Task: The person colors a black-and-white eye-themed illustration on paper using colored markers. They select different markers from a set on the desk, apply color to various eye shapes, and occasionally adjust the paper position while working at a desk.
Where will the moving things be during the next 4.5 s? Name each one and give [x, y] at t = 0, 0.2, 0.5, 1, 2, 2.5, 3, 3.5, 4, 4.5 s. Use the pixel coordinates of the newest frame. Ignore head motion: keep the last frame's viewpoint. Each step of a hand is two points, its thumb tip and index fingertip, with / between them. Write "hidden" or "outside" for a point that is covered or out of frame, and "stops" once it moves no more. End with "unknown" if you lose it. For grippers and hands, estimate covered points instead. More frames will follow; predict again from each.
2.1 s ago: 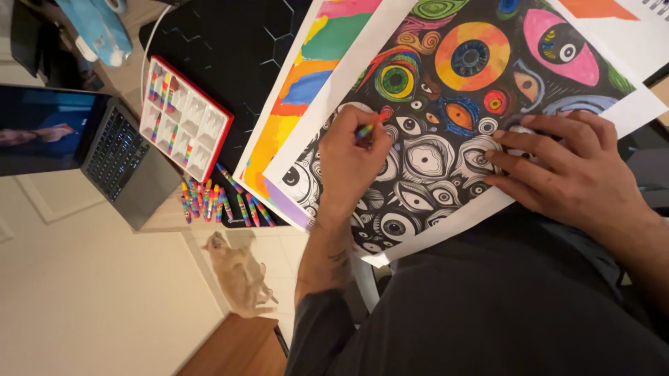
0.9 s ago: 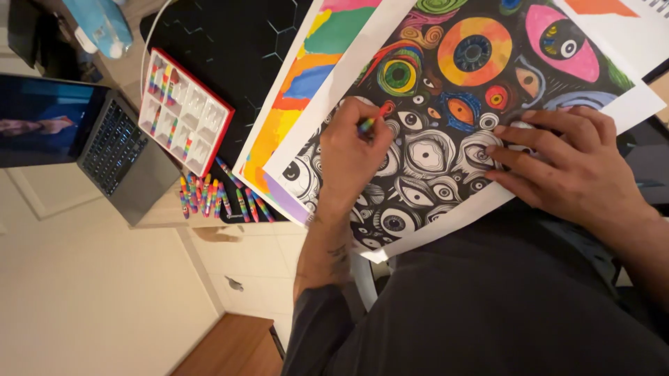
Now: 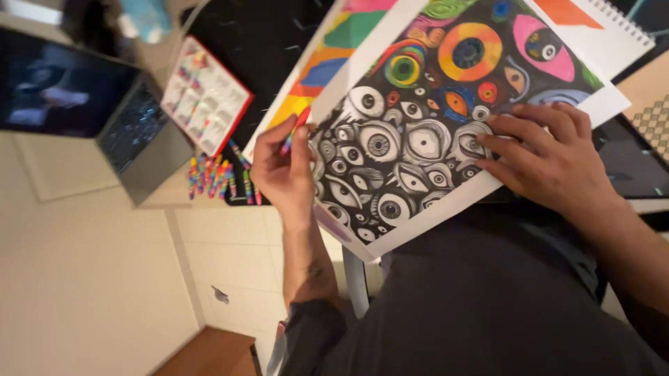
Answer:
red pastel with rainbow wrapper: [296, 129] [285, 190] [300, 245] [337, 249] [237, 196] [239, 179] stops
green pastel with rainbow wrapper: [248, 186] [248, 186] [248, 186] [248, 186] [248, 186] [248, 186] [248, 186] [268, 202] [273, 204] [275, 206]
left hand: [302, 130]/[291, 120] [290, 191]/[289, 186] [305, 236]/[302, 234] [345, 236]/[337, 236] [252, 190]/[241, 190] [240, 186]/[236, 189] [254, 202]/[251, 195] [281, 194]/[254, 184] [267, 206]/[275, 193] [268, 207]/[282, 199]
right hand: [485, 164]/[488, 143] [487, 164]/[490, 146] [498, 169]/[504, 152] [505, 171]/[508, 151] [499, 145]/[506, 128] [495, 144]/[501, 126] [499, 146]/[510, 125] [498, 146]/[508, 126] [501, 141]/[505, 125] [498, 138]/[504, 123]

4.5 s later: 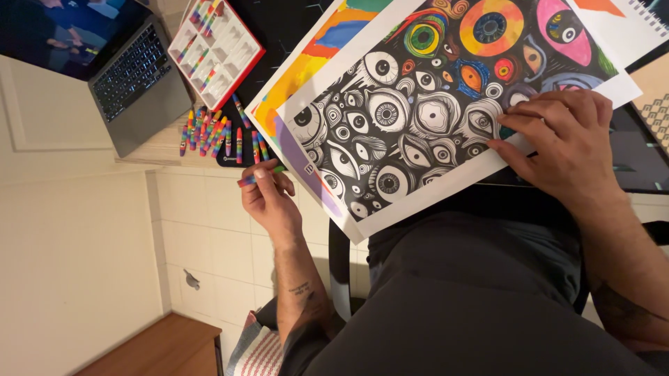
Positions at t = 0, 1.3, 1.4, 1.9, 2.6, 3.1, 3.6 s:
eye-themed coloring sheet: [454, 96] [448, 77] [435, 69] [464, 69] outside [466, 12] [444, 39]
green pastel with rainbow wrapper: [262, 175] [269, 185] [265, 188] [268, 188] [273, 182] [273, 179] [244, 126]
left hand: [257, 169]/[272, 166] [256, 188]/[270, 184] [253, 189]/[266, 185] [251, 192]/[264, 189] [263, 185]/[271, 179] [270, 174]/[268, 164] [236, 134]/[230, 132]
right hand: [496, 138]/[505, 121] [502, 170]/[475, 150] [518, 151]/[487, 137] [549, 132]/[516, 125] [505, 146]/[507, 104] [461, 168]/[455, 116] [497, 166]/[511, 129]

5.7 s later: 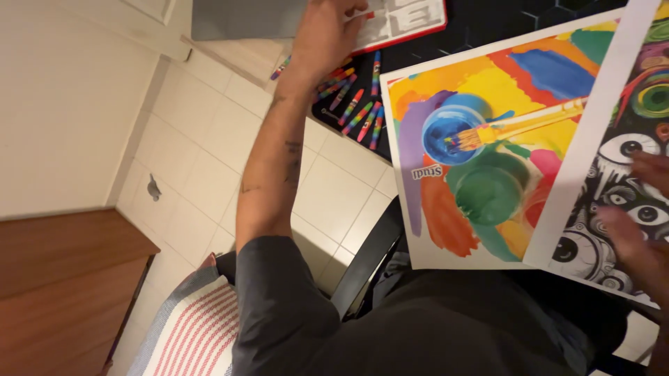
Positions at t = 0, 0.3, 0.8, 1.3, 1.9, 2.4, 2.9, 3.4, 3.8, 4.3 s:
left hand: [362, 16]/[360, 5] [367, 20]/[375, 11] [319, 14]/[313, 9] [327, 105]/[323, 97] [337, 88]/[328, 85] outside [333, 96]/[330, 86] [384, 138]/[377, 134] [374, 126]/[366, 124] [308, 68]/[306, 61]
right hand: [603, 210]/[639, 164] [581, 256]/[601, 231] [601, 261]/[620, 245] [586, 276]/[590, 256] [583, 278]/[584, 261] [598, 276]/[612, 258] unknown

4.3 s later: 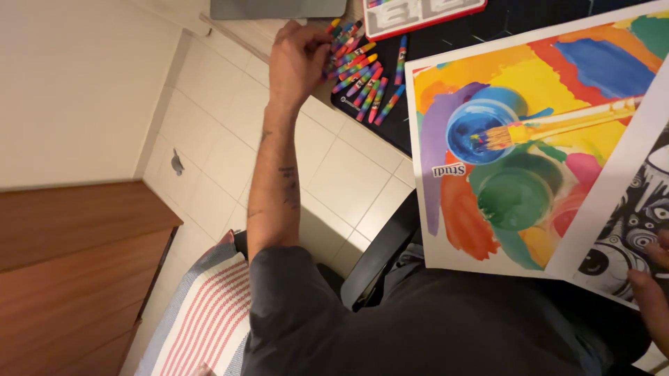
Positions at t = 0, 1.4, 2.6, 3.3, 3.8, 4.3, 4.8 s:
eye-themed coloring sheet: [632, 219] outside outside stops
blue pastel with rainbow wrapper: hidden [651, 112] [621, 122] [629, 129] [627, 131] [633, 130] [633, 134]
left hand: [325, 47]/[323, 39] [654, 122]/[662, 104] [627, 131]/[631, 119] [633, 138]/[641, 125] [629, 140]/[639, 128] [638, 138]/[647, 126] [635, 143]/[642, 132]
right hand: [635, 274]/[654, 247] outside outside outside outside outside outside

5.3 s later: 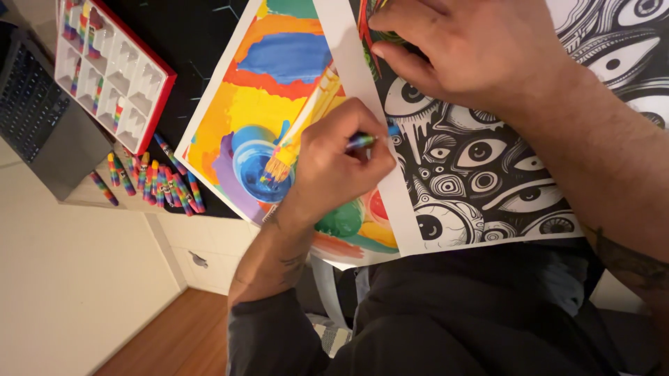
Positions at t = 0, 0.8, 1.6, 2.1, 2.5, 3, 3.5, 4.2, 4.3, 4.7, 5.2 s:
blue pastel with rainbow wrapper: [374, 137] [374, 132] [381, 142] [381, 139] [382, 136] [386, 144] [393, 153] [396, 160] [395, 157] [400, 166] [400, 166]
left hand: [385, 139]/[375, 134] [388, 133]/[377, 127] [392, 144]/[383, 138] [393, 140]/[383, 137] [396, 138]/[385, 133] [397, 146]/[389, 139] [403, 157]/[396, 148] [403, 165]/[397, 158] [403, 164]/[395, 158] [406, 172]/[396, 168] [406, 174]/[401, 168]

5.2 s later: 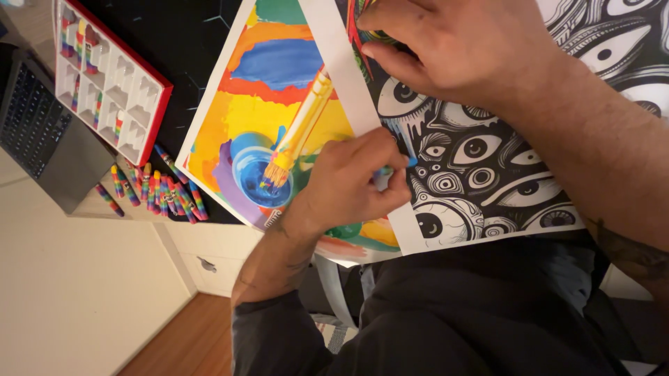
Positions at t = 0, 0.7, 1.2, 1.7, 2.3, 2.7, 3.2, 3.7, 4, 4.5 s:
eye-themed coloring sheet: [516, 88] [516, 88] [516, 88] [516, 88] [516, 88] [516, 88] [516, 88] [516, 88] [516, 88] [469, 75]
blue pastel with rainbow wrapper: [394, 167] [396, 167] [394, 165] [390, 155] [390, 156] [383, 139] [385, 150] [384, 147] [375, 139] [347, 130]
left hand: [400, 174]/[394, 169] [403, 173]/[394, 167] [401, 169]/[395, 163] [400, 161]/[392, 152] [398, 158]/[393, 150] [395, 142]/[384, 137] [394, 150]/[386, 145] [393, 148]/[384, 142] [389, 139]/[377, 134] [362, 135]/[363, 116]
right hand: [384, 47]/[389, 25] [383, 46]/[386, 20] [385, 46]/[387, 23] [384, 47]/[387, 22] [382, 48]/[386, 21] [382, 48]/[385, 24] [383, 46]/[389, 20] [385, 47]/[393, 25] [380, 46]/[387, 23] [376, 57]/[377, 42]

